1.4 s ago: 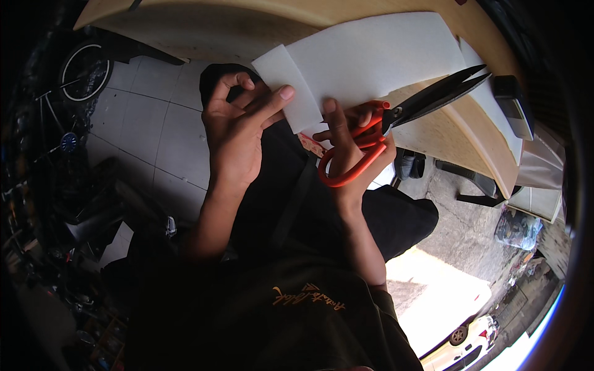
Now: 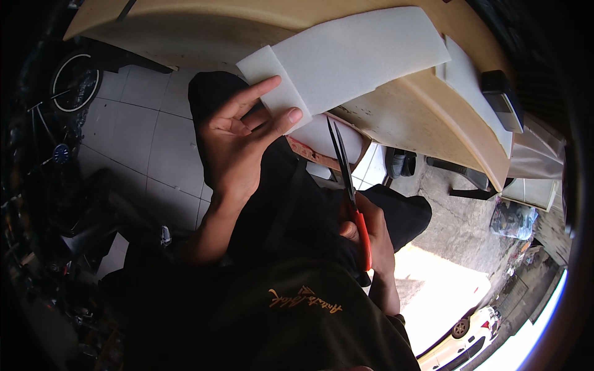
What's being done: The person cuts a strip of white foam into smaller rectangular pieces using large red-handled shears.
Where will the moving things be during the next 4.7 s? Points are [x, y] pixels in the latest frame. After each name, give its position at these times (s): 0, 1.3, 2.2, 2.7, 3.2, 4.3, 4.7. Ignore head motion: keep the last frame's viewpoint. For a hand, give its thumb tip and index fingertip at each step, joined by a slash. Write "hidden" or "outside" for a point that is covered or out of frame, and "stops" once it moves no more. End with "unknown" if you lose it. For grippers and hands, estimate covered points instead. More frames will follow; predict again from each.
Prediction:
large red-handled shears: [354, 202] [343, 179] [342, 171] [341, 164] [342, 158] [374, 107] [365, 87]
long white foam strip: [362, 56] [370, 73] [383, 82] [389, 80] [394, 83] [421, 41] [416, 31]
stack of small white foam rectangles: [275, 88] [285, 99] [302, 109] [301, 108] [306, 110] [331, 52] [324, 41]
left hand: [296, 115]/[276, 80] [307, 131]/[289, 90] [318, 142]/[302, 91] [320, 139]/[304, 91] [327, 143]/[311, 91] [356, 90]/[341, 28] [345, 72]/[333, 19]
right hand: [336, 235]/[349, 218] [331, 212]/[344, 205] [322, 198]/[344, 203] [319, 182]/[344, 199] [319, 179]/[337, 191] [366, 111]/[371, 170] [354, 87]/[369, 153]

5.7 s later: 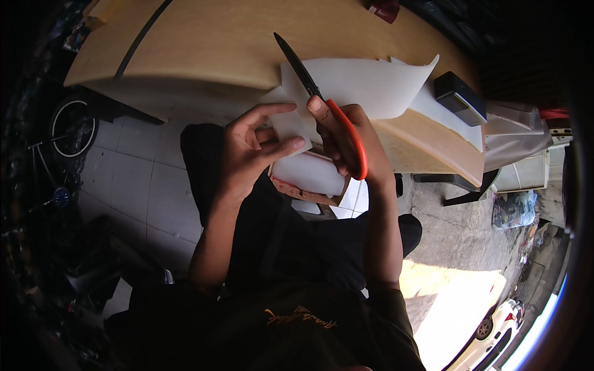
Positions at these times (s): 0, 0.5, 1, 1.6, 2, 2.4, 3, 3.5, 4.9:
large red-handled shears: [322, 100] [424, 21] [417, 29] [430, 36] [452, 46] [483, 62] [395, 203] [417, 233] [403, 231]
long white foam strip: [364, 85] [364, 85] [364, 85] [364, 85] [364, 85] [364, 85] [357, 113] [394, 199] [365, 203]
stack of small white foam rectangles: [288, 125] [284, 124] [283, 126] [283, 129] [282, 131] [283, 132] [303, 170] [311, 243] [326, 201]
small dark red box: [383, 9] [383, 9] [388, 9] [403, 14] [414, 22] [414, 22] [414, 22] hidden hidden
right hand: [311, 99]/[332, 142] [426, 34]/[408, 35] [422, 37]/[413, 44] [426, 41]/[434, 53] [450, 51]/[458, 59] [478, 61]/[478, 74] [358, 214]/[364, 194] [365, 226]/[393, 219] [364, 217]/[377, 224]

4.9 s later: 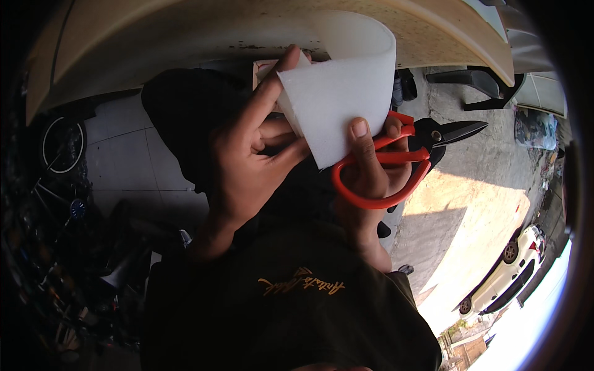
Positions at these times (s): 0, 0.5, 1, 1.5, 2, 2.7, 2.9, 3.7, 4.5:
large red-handled shears: [422, 139] [411, 142] [418, 151] [410, 157] [375, 163] [336, 178] [334, 171] [332, 173] [331, 193]
long white foam strip: [348, 97] [331, 92] [348, 87] [334, 88] [266, 80] [282, 78] [282, 78] [279, 83] [284, 105]
stack of small white foam rectangles: [290, 107] [298, 99] [311, 89] [285, 87] [208, 56] hidden hidden hidden hidden
left hand: [316, 136]/[289, 56] [317, 140]/[290, 61] [324, 155]/[268, 62] [308, 130]/[304, 102] [231, 81]/[244, 68] [256, 86]/[259, 71] [263, 88]/[264, 77] [271, 98]/[260, 83] [255, 112]/[273, 52]
right hand: [356, 121]/[382, 131] [334, 124]/[369, 129] [340, 131]/[377, 132] [325, 134]/[363, 135] [363, 185]/[359, 171] [317, 231]/[325, 179] [318, 224]/[324, 178] [322, 229]/[325, 183] [317, 228]/[330, 217]

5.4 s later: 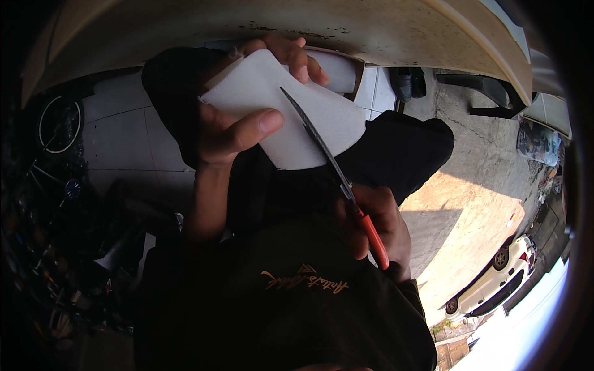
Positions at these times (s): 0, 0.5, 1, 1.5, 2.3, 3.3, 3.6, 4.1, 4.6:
large red-handled shears: [349, 195] [357, 187] [356, 189] [355, 188] [356, 178] [362, 124] [394, 124] [415, 135] [405, 135]
long white foam strip: [292, 111] [309, 144] [311, 153] [315, 152] [311, 162] [342, 155] [344, 133] [350, 113] [344, 112]
stack of small white foam rectangles: hidden hidden hidden hidden hidden [297, 163] [287, 140] [300, 102] [303, 100]
left hand: [274, 124]/[294, 56] [295, 129]/[308, 93] [294, 134]/[301, 104] [292, 138]/[299, 107] [302, 148]/[310, 107] [299, 191]/[306, 161] [307, 168]/[303, 145] [319, 137]/[315, 103] [328, 131]/[323, 100]
right hand: [337, 252]/[341, 216] [336, 248]/[345, 192] [337, 228]/[346, 211] [339, 243]/[350, 210] [353, 227]/[351, 209] [375, 153]/[330, 164] [365, 156]/[342, 142] [352, 151]/[355, 137] [347, 143]/[358, 143]

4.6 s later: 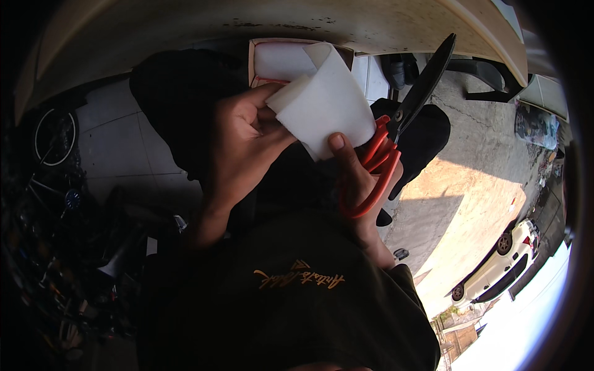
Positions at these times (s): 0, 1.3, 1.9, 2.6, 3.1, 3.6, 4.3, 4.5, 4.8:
large red-handled shears: [396, 122] [402, 126] [391, 119] [356, 182] [346, 162] [342, 161] [342, 170] [340, 173] [340, 175]
long white foam strip: [329, 102] [346, 94] [319, 77] [290, 63] [299, 65] [288, 66] [278, 72] [274, 73] [278, 77]
left hand: [313, 123]/[307, 92] [329, 126]/[322, 100] [309, 99]/[305, 83] [270, 72]/[269, 59] [293, 86]/[282, 69] [289, 82]/[275, 64] [286, 87]/[276, 70] [282, 89]/[275, 73] [285, 92]/[278, 76]
right hand: [335, 134]/[347, 134] [338, 128]/[352, 137] [359, 125]/[351, 132] [347, 229]/[343, 189] [333, 213]/[330, 168] [330, 219]/[331, 174] [315, 217]/[338, 195] [312, 218]/[336, 199] [324, 226]/[335, 194]

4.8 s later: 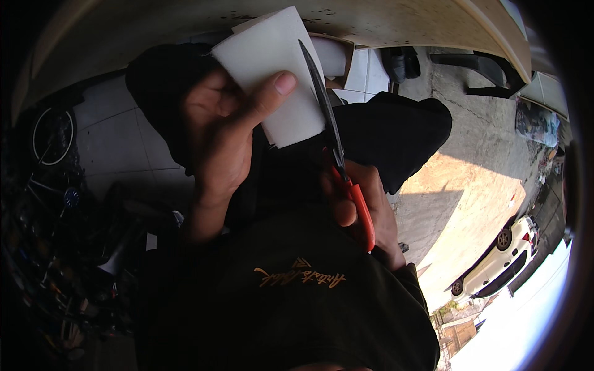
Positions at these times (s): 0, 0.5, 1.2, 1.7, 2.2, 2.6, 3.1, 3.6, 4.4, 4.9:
large red-handled shears: [342, 169] [339, 165] [346, 175] [339, 167] [345, 171] [340, 178] [339, 187] [337, 193] [346, 201] [346, 191]
long white foam strip: [276, 67] [275, 70] [275, 79] [271, 79] [267, 76] [257, 71] [258, 68] [251, 66] [243, 62] [258, 70]
left hand: [283, 82]/[276, 66] [286, 84]/[276, 67] [285, 94]/[280, 71] [282, 90]/[272, 71] [279, 87]/[265, 65] [264, 82]/[253, 58] [264, 83]/[257, 60] [251, 80]/[243, 53] [243, 79]/[230, 50] [269, 89]/[251, 59]
right hand: [325, 222]/[336, 189] [318, 225]/[337, 192] [317, 229]/[338, 191] [323, 236]/[337, 183] [332, 241]/[344, 196] [318, 225]/[343, 211] [310, 227]/[335, 206] [321, 230]/[334, 210] [342, 261]/[336, 205] [326, 245]/[339, 212]

